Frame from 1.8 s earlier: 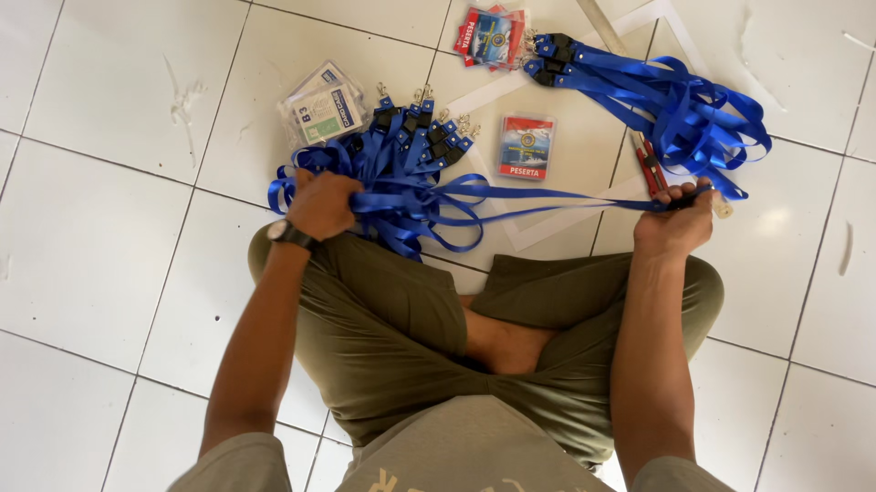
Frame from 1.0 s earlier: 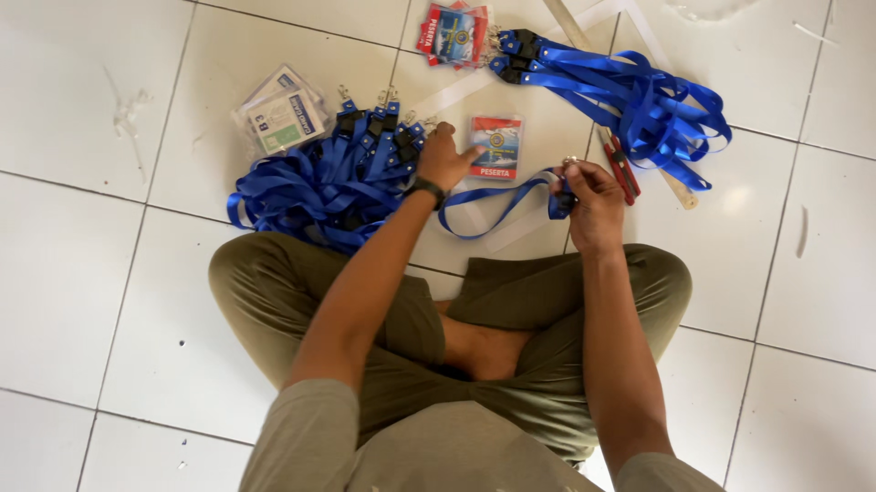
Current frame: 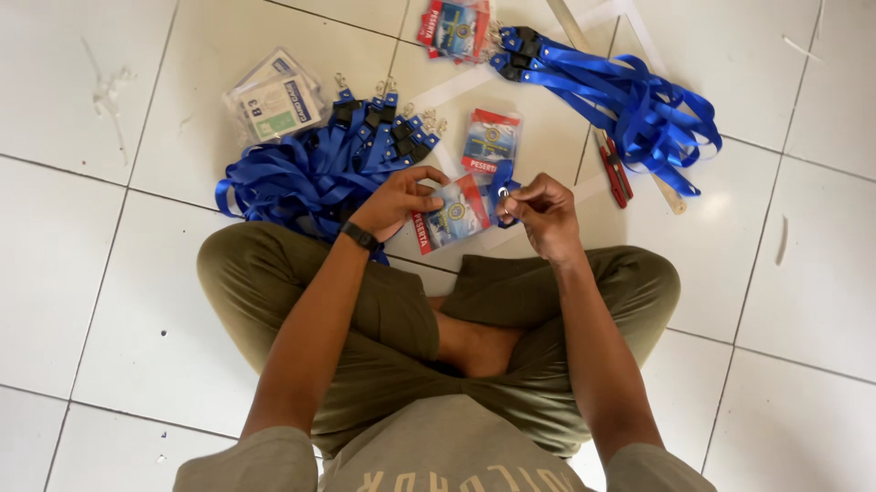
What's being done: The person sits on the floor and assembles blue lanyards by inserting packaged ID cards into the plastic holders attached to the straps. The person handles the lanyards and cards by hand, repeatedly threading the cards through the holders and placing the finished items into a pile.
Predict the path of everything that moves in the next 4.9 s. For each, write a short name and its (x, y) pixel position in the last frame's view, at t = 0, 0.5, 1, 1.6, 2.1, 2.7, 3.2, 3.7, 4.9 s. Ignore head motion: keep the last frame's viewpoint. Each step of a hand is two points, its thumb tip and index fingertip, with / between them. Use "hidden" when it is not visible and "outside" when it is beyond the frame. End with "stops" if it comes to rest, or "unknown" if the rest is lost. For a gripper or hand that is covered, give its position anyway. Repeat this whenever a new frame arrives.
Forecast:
red and blue ID card in clear holder: (452, 213) (443, 221) (391, 149) (473, 34) stops
red and blue ID card in clear holder: (491, 141) (491, 141) (491, 141) (491, 141) (491, 141) (491, 141) (491, 141) (485, 139) (442, 190)
blue lanyard with black buckle: (504, 189) (494, 186) (567, 206) (618, 77) hidden hidden hidden hidden hidden
blue lanyard with black buckle: hidden hidden hidden hidden (416, 143) (525, 220) (516, 232) (510, 239) (495, 246)
left hand: (444, 204)/(448, 185) (436, 211)/(443, 192) (387, 126)/(380, 117) (418, 86)/(396, 74) (431, 152)/(428, 124) (444, 242)/(445, 251) (482, 168)/(466, 144) (464, 153)/(452, 142) (421, 173)/(427, 162)
right hand: (506, 201)/(516, 198) (489, 216)/(496, 214) (600, 221)/(598, 208) (656, 101)/(677, 78) (484, 182)/(459, 191) (678, 159)/(661, 145) (578, 155)/(567, 157) (569, 155)/(562, 154) (509, 183)/(519, 178)

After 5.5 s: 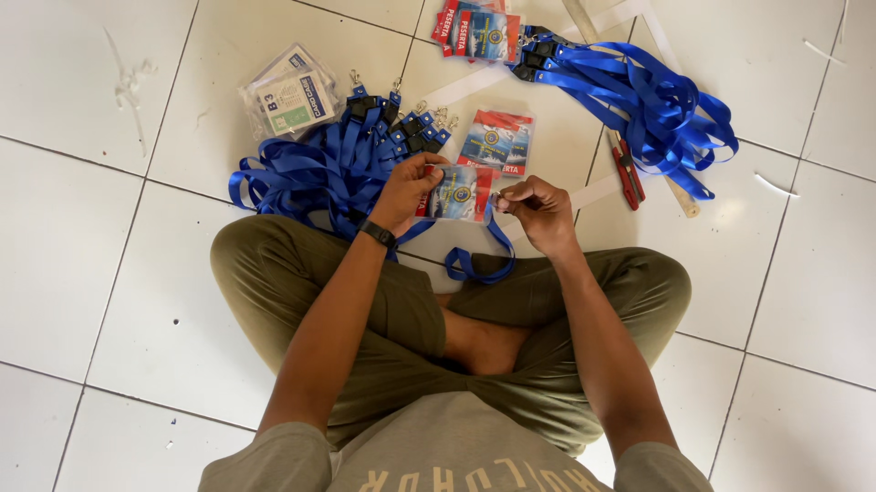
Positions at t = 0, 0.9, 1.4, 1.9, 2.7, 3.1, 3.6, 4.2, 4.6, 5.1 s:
red and blue ID card in clear holder: (456, 193) (491, 25) (485, 27) (485, 27) (485, 27) (485, 27) (485, 27) (485, 27) (485, 27) hidden
red and blue ID card in clear holder: (490, 142) (490, 142) (489, 142) (521, 149) (468, 189) (459, 184) (463, 202) (462, 211) (422, 167) (471, 27)
blue lanyard with black buckle: (498, 246) (641, 54) hidden hidden hidden hidden hidden hidden hidden hidden
blue lanyard with black buckle: hidden hidden hidden (419, 129) (429, 226) (555, 165) (549, 138) (543, 130) (565, 184) (654, 78)
left hand: (445, 173)/(452, 164) (460, 16)/outside (430, 158)/(420, 127) (427, 147)/(415, 144) (471, 188)/(469, 183) (459, 179)/(461, 174) (466, 203)/(470, 181) (462, 208)/(469, 189) (417, 175)/(412, 140) (458, 17)/outside
right hand: (498, 203)/(507, 200) (681, 65)/(696, 45) (492, 159)/(527, 143) (525, 163)/(533, 152) (492, 177)/(490, 170) (670, 132)/(674, 125) (543, 165)/(554, 156) (507, 197)/(513, 194) (589, 205)/(589, 192) (726, 88)/(714, 86)

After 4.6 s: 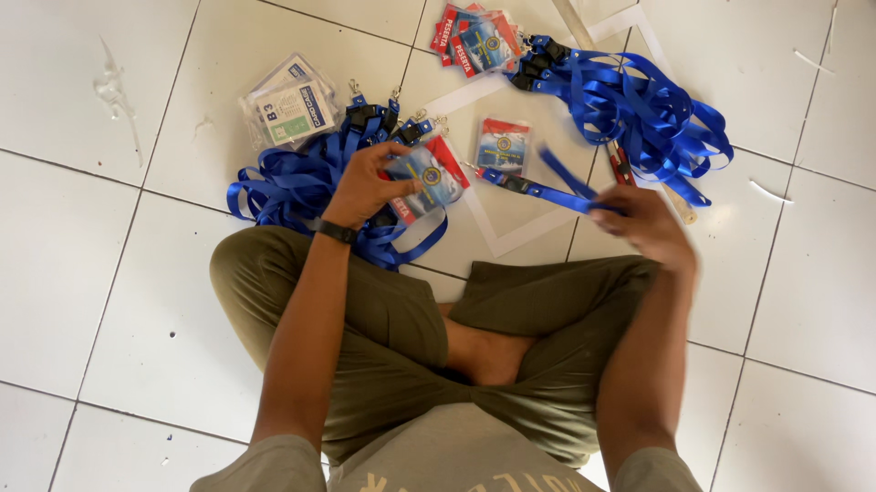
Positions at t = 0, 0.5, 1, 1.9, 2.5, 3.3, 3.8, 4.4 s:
red and blue ID card in clear holder: (426, 179) (473, 40) (483, 42) stops
red and blue ID card in clear holder: (502, 146) (502, 146) (502, 146) (502, 146) (502, 146) (487, 165) (480, 216) (479, 223)
blue lanyard with black buckle: (568, 195) (654, 91) hidden hidden hidden hidden hidden hidden
blue lanyard with black buckle: hidden hidden hidden (423, 205) (566, 255) (522, 252) (519, 257) (517, 257)
left hand: (422, 188)/(416, 153) (460, 30)/(442, 9) (417, 146)/(404, 130) (485, 220)/(472, 214) (508, 269)/(491, 272) (478, 169)/(470, 147) (468, 211)/(467, 192) (468, 215)/(471, 199)
right hand: (592, 216)/(592, 204) (725, 101)/(713, 99) (606, 146)/(615, 129) (505, 194)/(495, 198) (709, 163)/(710, 168) (578, 167)/(584, 159) (518, 202)/(524, 183) (511, 202)/(519, 187)

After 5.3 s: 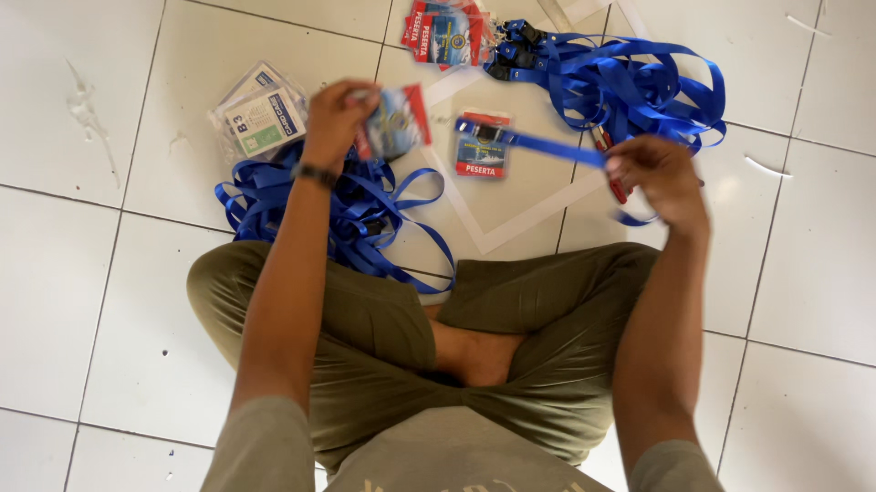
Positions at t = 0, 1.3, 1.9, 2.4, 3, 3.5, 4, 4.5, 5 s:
red and blue ID card in clear holder: (393, 123) (450, 38) (450, 38) (450, 38) (450, 38) (450, 38) (450, 38) (450, 38) hidden
red and blue ID card in clear holder: (482, 146) (482, 146) (484, 139) (430, 209) (433, 208) (436, 214) (429, 220) (375, 151) (449, 36)
blue lanyard with black buckle: hidden (479, 222) (478, 221) (480, 220) (477, 228) (475, 236) (470, 238) (566, 198) (616, 54)
left hand: (380, 99)/(381, 87) (490, 237)/(478, 215) (462, 150)/(449, 136) (410, 194)/(411, 184) (416, 192)/(418, 181) (415, 198)/(420, 191) (416, 204)/(422, 196) (346, 123)/(357, 122) (402, 26)/(394, 20)
right hand: (609, 164)/(609, 155) (496, 196)/(490, 196) (542, 176)/(542, 171) (495, 189)/(501, 178) (479, 199)/(485, 188) (476, 207)/(488, 206) (466, 220)/(476, 219) (605, 213)/(600, 202) (664, 68)/(692, 46)

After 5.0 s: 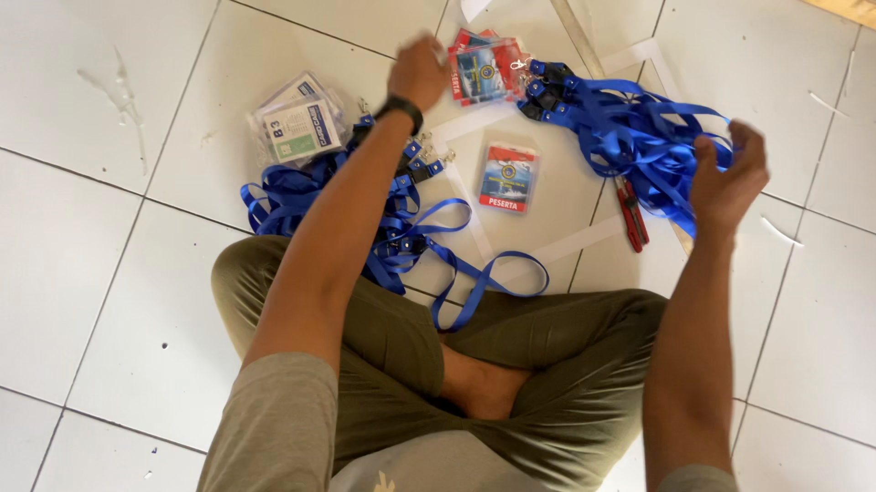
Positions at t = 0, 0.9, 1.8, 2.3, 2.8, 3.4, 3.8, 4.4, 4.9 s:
red and blue ID card in clear holder: (508, 178) (508, 178) (515, 182) (484, 222) (474, 249) (456, 243) (432, 202) (492, 69) (492, 69)
blue lanyard with black buckle: hidden (488, 249) (547, 294) (543, 296) (515, 301) (506, 300) (550, 275) (646, 126) hidden
left hand: (451, 61)/(443, 55) (489, 258)/(482, 238) (516, 199)/(485, 172) (481, 219)/(484, 196) (482, 244)/(488, 217) (453, 230)/(468, 213) (426, 179)/(429, 172) (432, 141)/(415, 132) (464, 177)/(466, 167)
right hand: (702, 136)/(733, 121) (543, 220)/(525, 219) (606, 203)/(613, 202) (561, 217)/(575, 218) (519, 254)/(528, 253) (504, 263)/(510, 263) (542, 265)/(544, 244) (641, 168)/(659, 153) (510, 220)/(487, 215)

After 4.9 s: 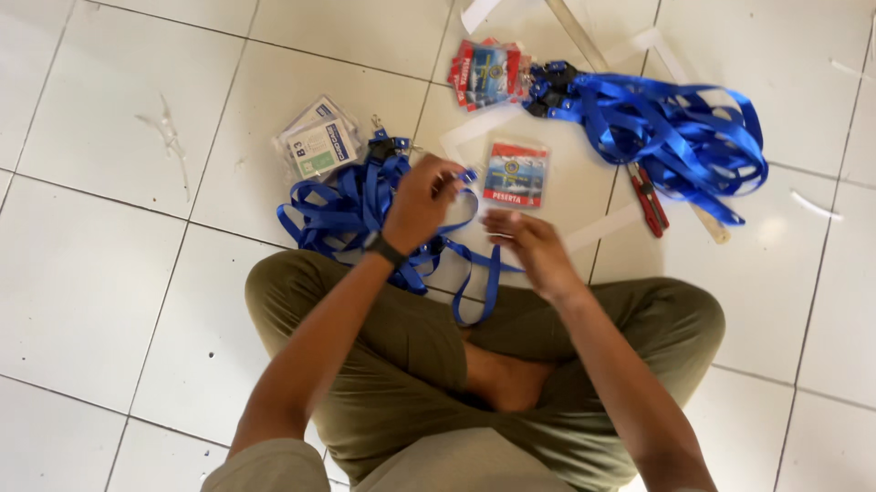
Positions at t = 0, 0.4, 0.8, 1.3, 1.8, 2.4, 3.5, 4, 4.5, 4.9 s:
red and blue ID card in clear holder: (515, 174) (515, 174) (515, 174) (470, 198) (460, 253) (423, 219) (487, 81) stops
red and blue ID card in clear holder: hidden hidden hidden (510, 178) (510, 178) (510, 178) (510, 178) (510, 178) (510, 178) (483, 161)
blue lanyard with black buckle: (445, 184) (549, 270) (537, 301) (534, 297) (498, 301) (520, 278) hidden hidden hidden hidden
blue lanyard with black buckle: hidden hidden hidden hidden hidden hidden hidden (494, 245) (530, 237) (523, 238)
left hand: (461, 179)/(462, 170) (484, 307)/(494, 290) (510, 186)/(477, 163) (459, 196)/(457, 177) (452, 240)/(458, 225) (408, 209)/(412, 190) (430, 171)/(430, 166) (485, 225)/(476, 221) (496, 190)/(479, 176) (467, 161)/(462, 151)
right hand: (509, 215)/(487, 213) (666, 188)/(644, 174) (580, 195)/(580, 183) (550, 207)/(555, 194) (501, 240)/(510, 237) (552, 272)/(540, 250) (608, 172)/(608, 168) (539, 207)/(532, 201) (640, 183)/(654, 181) (620, 184)/(631, 186)

